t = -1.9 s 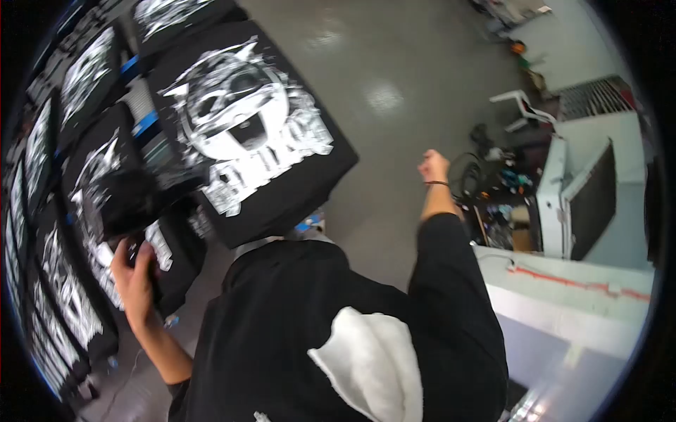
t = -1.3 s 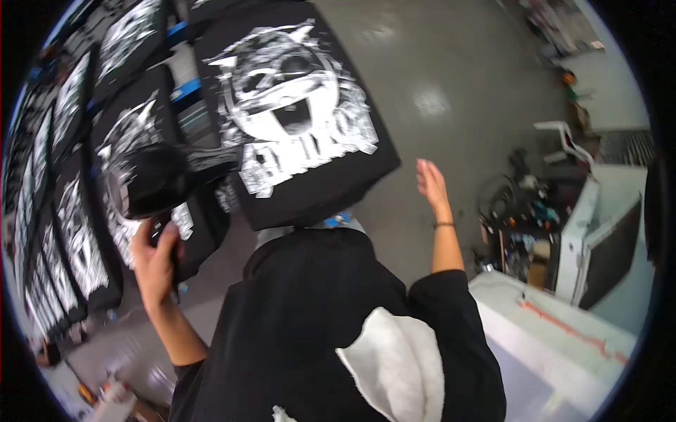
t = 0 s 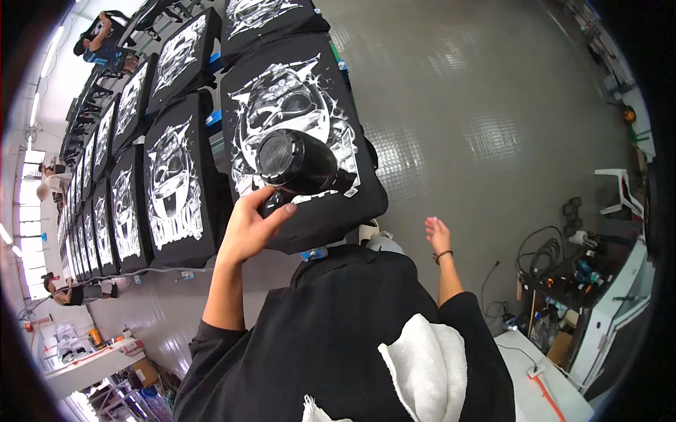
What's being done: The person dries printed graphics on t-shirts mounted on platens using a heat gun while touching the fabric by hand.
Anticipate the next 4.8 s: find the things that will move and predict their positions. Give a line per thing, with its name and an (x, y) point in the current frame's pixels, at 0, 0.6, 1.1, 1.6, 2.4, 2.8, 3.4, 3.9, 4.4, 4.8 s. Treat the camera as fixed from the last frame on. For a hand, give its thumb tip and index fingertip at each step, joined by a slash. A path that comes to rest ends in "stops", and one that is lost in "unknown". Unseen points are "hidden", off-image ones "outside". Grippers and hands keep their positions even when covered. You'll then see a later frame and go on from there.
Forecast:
black handheld heat gun: (298, 166) (180, 207) (188, 172) (253, 137) (260, 177) (235, 191) (186, 223) (169, 179) (226, 160) (301, 115)
left hand: (293, 208)/(289, 200) (189, 236)/(191, 233) (191, 203)/(193, 199) (247, 176)/(248, 170) (268, 216)/(263, 208) (244, 226)/(242, 219) (195, 253)/(196, 246) (180, 207)/(182, 207) (228, 196)/(227, 186) (298, 158)/(292, 148)
right hand: (434, 217)/(426, 218) (386, 177)/(380, 176) (365, 173)/(374, 163) (361, 174)/(374, 161) (366, 169)/(371, 151) (363, 175)/(371, 155) (365, 186)/(378, 170) (370, 195)/(384, 182) (369, 181)/(379, 166) (382, 177)/(390, 160)

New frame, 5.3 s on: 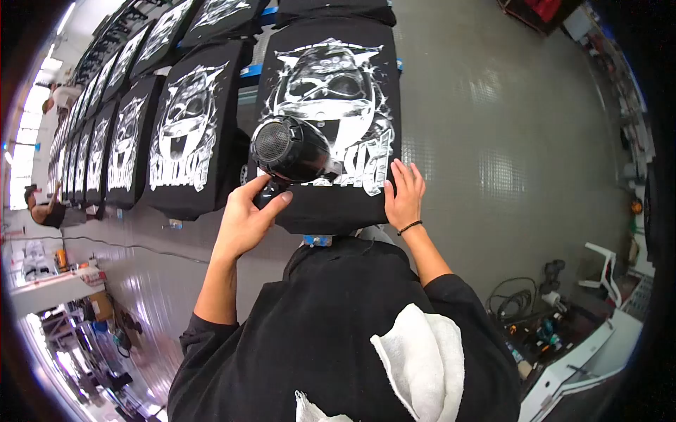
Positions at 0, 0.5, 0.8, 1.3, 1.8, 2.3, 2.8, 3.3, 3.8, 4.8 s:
black handheld heat gun: (292, 152) (195, 180) (191, 142) (265, 135) (291, 134) (289, 134) (340, 117) (290, 137) (229, 165) (228, 117)
left hand: (289, 195)/(285, 190) (203, 214)/(203, 210) (196, 174)/(198, 171) (263, 172)/(262, 165) (298, 171)/(292, 169) (304, 171)/(296, 169) (346, 156)/(336, 152) (302, 175)/(297, 174) (247, 196)/(245, 198) (244, 146)/(240, 147)
right hand: (387, 183)/(393, 165) (323, 190)/(330, 163) (322, 190)/(329, 162) (349, 181)/(350, 156) (373, 172)/(372, 149) (396, 164)/(402, 140) (400, 157)/(407, 134) (391, 156)/(396, 132) (361, 153)/(361, 129) (359, 147)/(362, 121)

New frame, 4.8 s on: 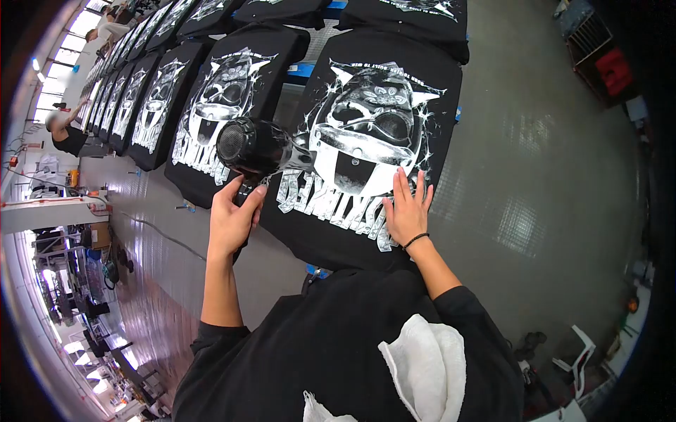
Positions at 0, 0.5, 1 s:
black handheld heat gun: (256, 149) (256, 151) (262, 162)

